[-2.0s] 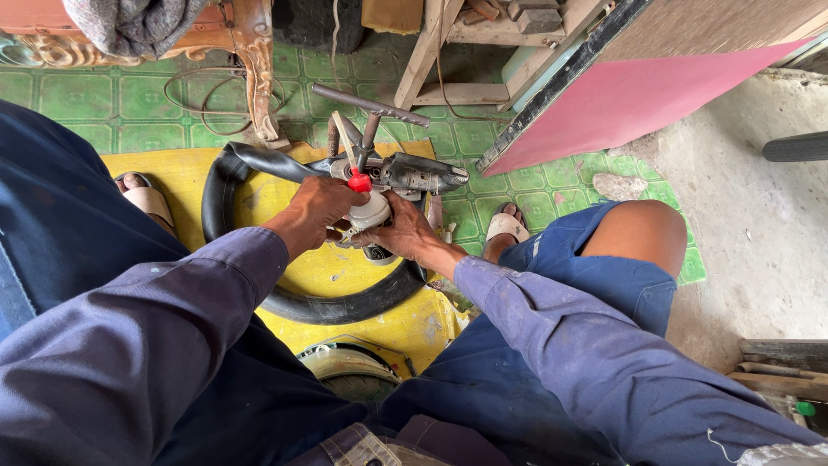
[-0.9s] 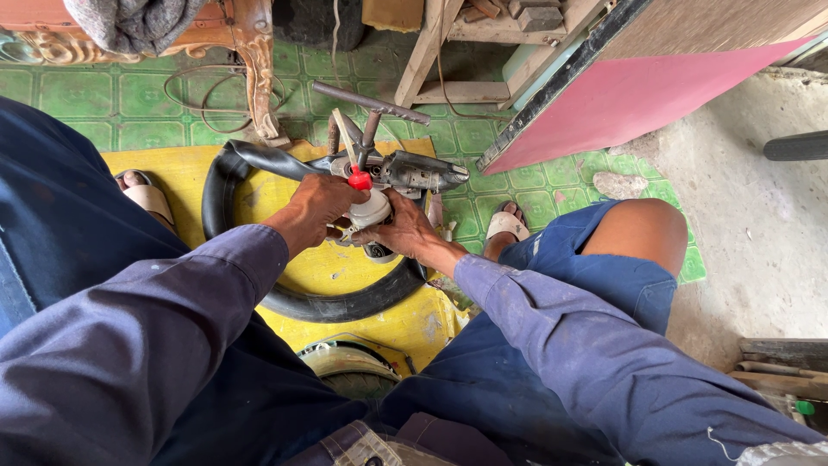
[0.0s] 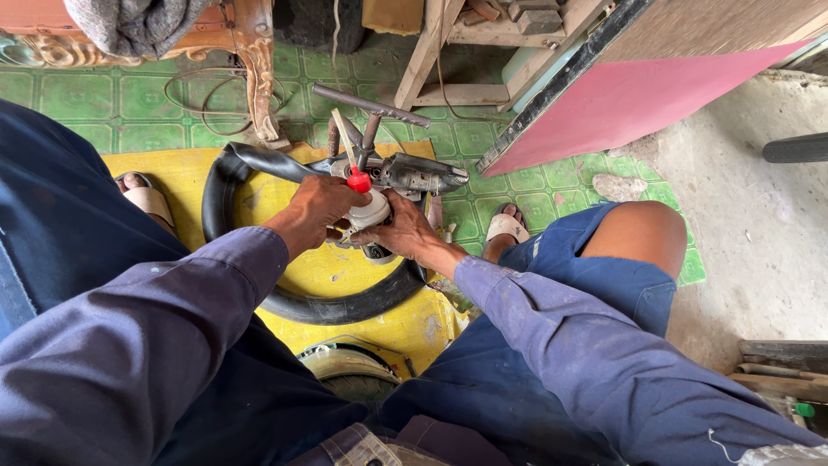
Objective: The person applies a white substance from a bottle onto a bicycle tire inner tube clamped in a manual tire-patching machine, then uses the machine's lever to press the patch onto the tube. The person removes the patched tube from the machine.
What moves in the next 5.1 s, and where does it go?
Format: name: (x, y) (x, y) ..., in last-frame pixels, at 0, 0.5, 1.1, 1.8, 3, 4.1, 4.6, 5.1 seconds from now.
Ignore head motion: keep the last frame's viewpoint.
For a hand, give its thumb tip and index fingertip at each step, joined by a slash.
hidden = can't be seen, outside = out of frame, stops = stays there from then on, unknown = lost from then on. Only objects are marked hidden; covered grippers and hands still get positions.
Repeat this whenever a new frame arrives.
white squeeze bottle with red cap: (367, 205) (365, 204) (364, 202) (369, 209) (398, 217) (397, 211) (399, 212) (391, 216)
left hand: (369, 198)/(361, 195) (377, 204)/(366, 195) (380, 217)/(364, 203) (381, 222)/(365, 224) stops
right hand: (355, 243)/(372, 199) (349, 242)/(367, 192) (348, 242)/(364, 189) (354, 247)/(374, 213) (388, 242)/(401, 240) (385, 237)/(398, 237) (389, 241)/(400, 240) (383, 251)/(392, 223)

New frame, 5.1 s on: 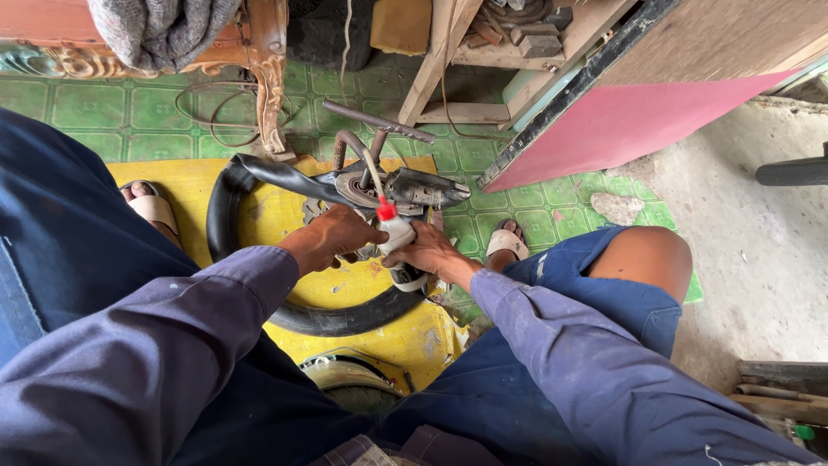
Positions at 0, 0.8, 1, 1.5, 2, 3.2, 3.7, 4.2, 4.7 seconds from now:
white squeeze bottle with red cap: (395, 230) (372, 231) stops
right hand: (386, 265)/(396, 237) (360, 269)/(373, 219) (359, 273)/(372, 225) stops

